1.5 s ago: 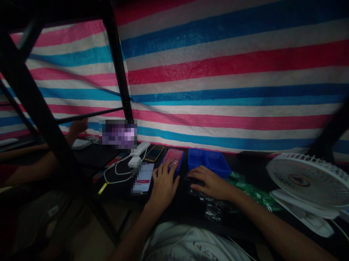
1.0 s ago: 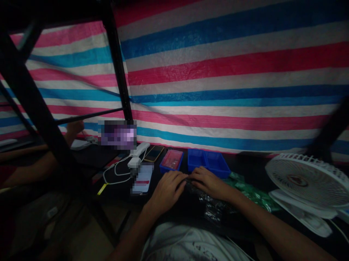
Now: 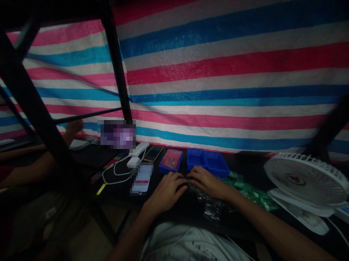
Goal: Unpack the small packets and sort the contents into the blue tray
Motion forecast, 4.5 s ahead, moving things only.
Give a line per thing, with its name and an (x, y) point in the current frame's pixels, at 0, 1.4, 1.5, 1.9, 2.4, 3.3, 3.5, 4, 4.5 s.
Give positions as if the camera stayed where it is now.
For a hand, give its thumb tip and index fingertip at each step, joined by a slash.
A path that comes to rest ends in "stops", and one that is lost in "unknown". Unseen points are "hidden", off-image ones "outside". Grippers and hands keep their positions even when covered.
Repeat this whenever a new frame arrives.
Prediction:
small clear plastic packet: (189, 182) (192, 181) (192, 181) (190, 180) (192, 179) (192, 179) (190, 174) (191, 180) (192, 178)
left hand: (186, 188)/(190, 182) (192, 182)/(191, 181) (191, 182)/(191, 185) (188, 179)/(188, 183) (185, 176)/(188, 175) (185, 175)/(188, 174) (185, 176)/(188, 174) (185, 177)/(186, 172) (187, 178)/(188, 175)
right hand: (191, 182)/(186, 180) (193, 175)/(194, 176) (193, 178)/(193, 178) (193, 175)/(192, 177) (195, 171)/(191, 172) (195, 171)/(190, 172) (194, 171)/(192, 174) (193, 175)/(192, 174) (195, 169)/(192, 175)

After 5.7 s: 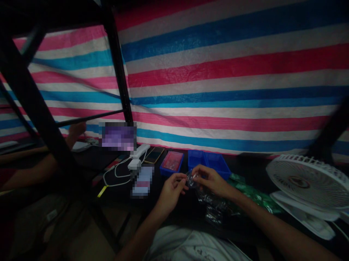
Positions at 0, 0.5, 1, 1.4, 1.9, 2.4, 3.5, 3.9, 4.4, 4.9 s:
small clear plastic packet: (191, 179) (193, 179) (200, 167) hidden hidden hidden hidden hidden hidden hidden
small clear plastic packet: hidden hidden hidden hidden hidden (196, 179) (191, 175) stops
left hand: (187, 179)/(187, 178) (188, 180)/(190, 179) (188, 182)/(189, 178) (188, 181)/(188, 177) (186, 179)/(187, 176) (189, 181)/(191, 181) (187, 182)/(191, 185) (186, 180)/(190, 182) (185, 179)/(188, 177) (185, 179)/(189, 177)
right hand: (194, 179)/(192, 177) (196, 172)/(193, 168) (201, 164)/(197, 164) (200, 163)/(197, 158) (193, 186)/(191, 185) (197, 172)/(194, 173) (196, 173)/(195, 166) (194, 179)/(192, 171) (195, 178)/(194, 174) (196, 172)/(193, 173)

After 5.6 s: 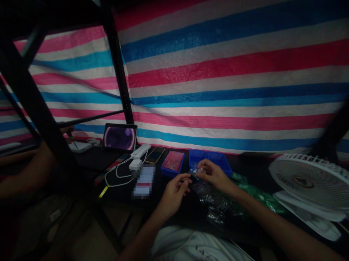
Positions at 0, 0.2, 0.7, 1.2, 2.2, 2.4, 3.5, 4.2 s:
small clear plastic packet: (196, 172) (195, 173) (194, 179) (195, 177) (194, 180) (192, 177) (199, 161) hidden
right hand: (197, 174)/(198, 169) (195, 177)/(192, 167) (196, 176)/(192, 175) (199, 174)/(192, 170) (195, 179)/(192, 172) (196, 177)/(193, 175) (203, 167)/(198, 162) (195, 194)/(193, 185)

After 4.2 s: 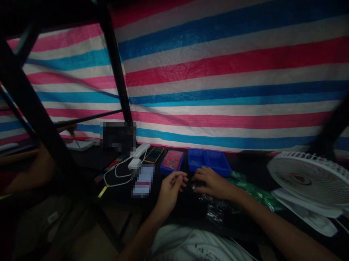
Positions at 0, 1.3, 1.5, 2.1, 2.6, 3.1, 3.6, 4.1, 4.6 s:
small clear plastic packet: (195, 186) (192, 175) (192, 175) (192, 174) (192, 171) (194, 172) stops
right hand: (194, 193)/(192, 184) (196, 174)/(195, 174) (195, 176)/(194, 173) (197, 170)/(193, 170) (196, 171)/(196, 170) (196, 172)/(194, 171) (195, 172)/(192, 172) (195, 174)/(195, 172) (196, 174)/(198, 170)

